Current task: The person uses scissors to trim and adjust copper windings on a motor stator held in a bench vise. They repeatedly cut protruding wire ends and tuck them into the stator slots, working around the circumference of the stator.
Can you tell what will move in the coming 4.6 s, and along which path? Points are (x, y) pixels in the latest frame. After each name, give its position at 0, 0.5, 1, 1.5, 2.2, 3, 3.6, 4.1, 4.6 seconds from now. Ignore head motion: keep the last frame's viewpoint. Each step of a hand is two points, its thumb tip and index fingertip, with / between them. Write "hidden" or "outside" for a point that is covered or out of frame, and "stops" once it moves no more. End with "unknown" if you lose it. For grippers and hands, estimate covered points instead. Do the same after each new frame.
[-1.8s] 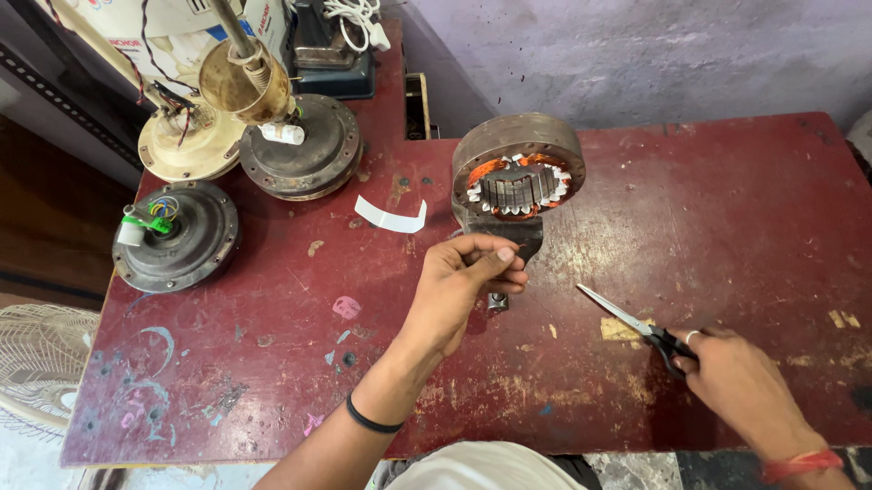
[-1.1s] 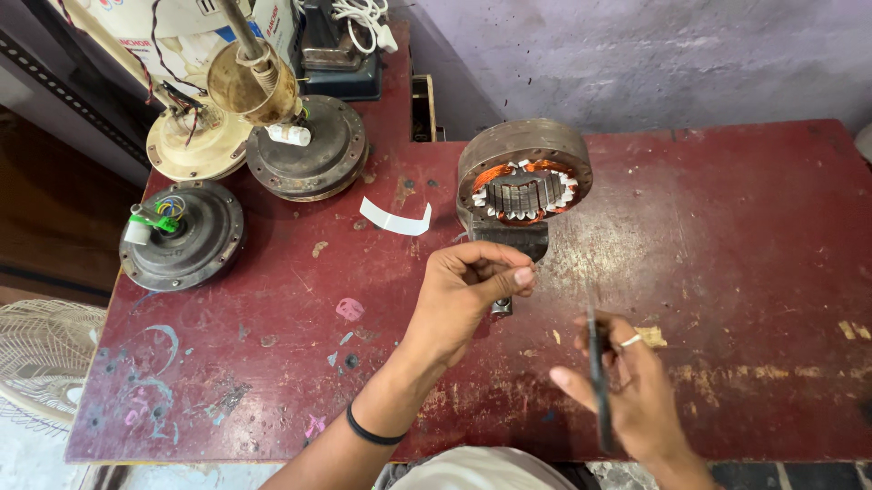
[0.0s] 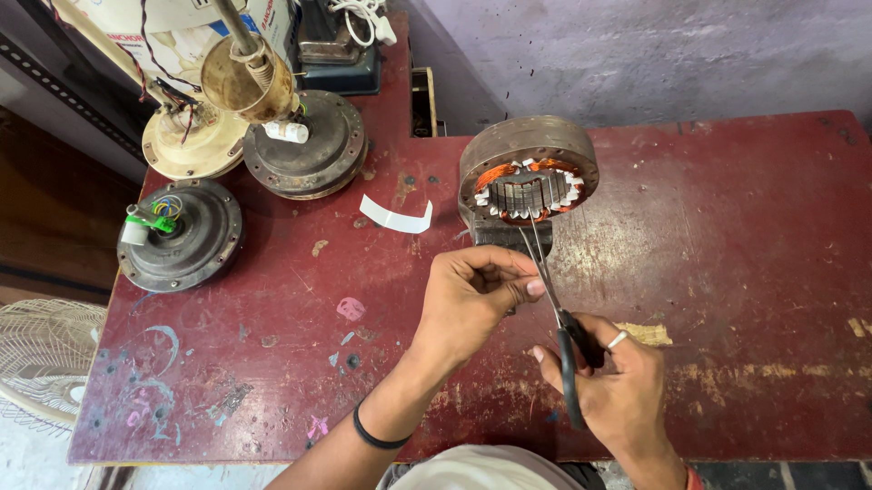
scissors with black and red handles: (560, 318) (619, 291) (664, 305) stops
thin copper wire end: (542, 279) (528, 262) (520, 255) (529, 263) (536, 279) (533, 289) stops
left hand: (540, 285)/(537, 271) (518, 261)/(528, 252) (509, 255)/(519, 246) (522, 266)/(524, 255) (528, 276)/(532, 274) stops
right hand: (540, 353)/(558, 329) (588, 329)/(634, 302) (656, 350)/(694, 331) (618, 294)/(613, 294) (548, 288)/(531, 289) (544, 306)/(533, 310) (538, 302)/(524, 305) stops

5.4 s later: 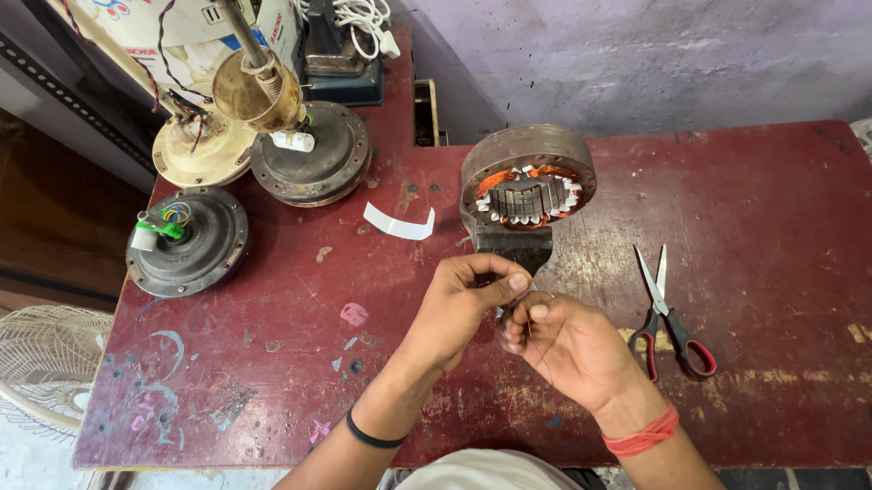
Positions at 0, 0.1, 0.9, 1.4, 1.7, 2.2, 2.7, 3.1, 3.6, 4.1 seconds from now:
thin copper wire end: (529, 298) (528, 300) (552, 241) hidden hidden hidden hidden hidden hidden hidden
left hand: (522, 278)/(529, 282) (520, 282)/(527, 281) (521, 254)/(474, 162) (494, 202)/(516, 165) (491, 228)/(517, 185) (517, 230)/(524, 191) (521, 216)/(516, 178) (518, 233)/(520, 186) (517, 235)/(514, 175) (516, 236)/(512, 173)
right hand: (540, 312)/(528, 316) (539, 312)/(531, 318) (557, 247)/(551, 272) (555, 199)/(558, 217) (549, 206)/(551, 222) (537, 208)/(548, 214) (538, 214)/(548, 215) (540, 231)/(549, 224) (543, 220)/(550, 217) (542, 222)/(551, 226)

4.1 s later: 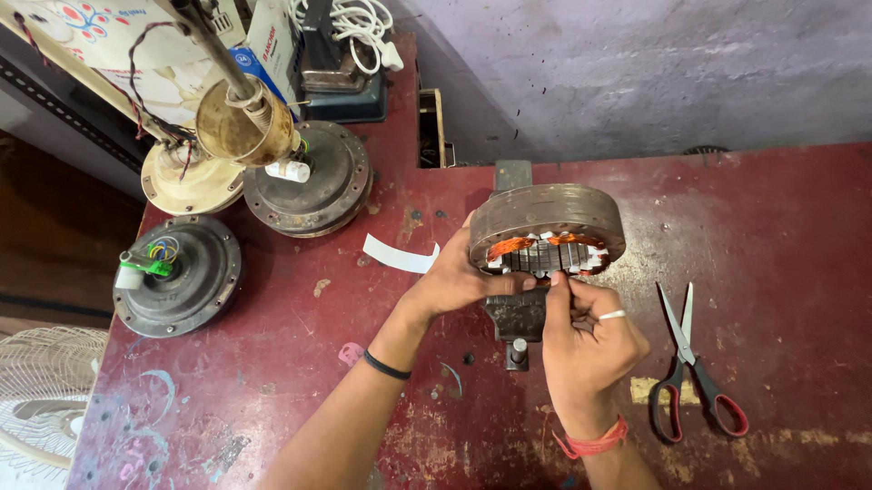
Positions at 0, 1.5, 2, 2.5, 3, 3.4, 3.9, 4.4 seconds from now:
left hand: (528, 288)/(523, 215) (529, 276)/(516, 198) (526, 286)/(512, 198) (523, 288)/(516, 205) (523, 287)/(519, 210) (520, 286)/(514, 215) (526, 279)/(523, 230) (527, 274)/(524, 228)
right hand: (558, 279)/(567, 283) (555, 278)/(564, 212) (555, 286)/(558, 222) (559, 291)/(559, 232) (555, 285)/(555, 239) (551, 280)/(551, 232) stops

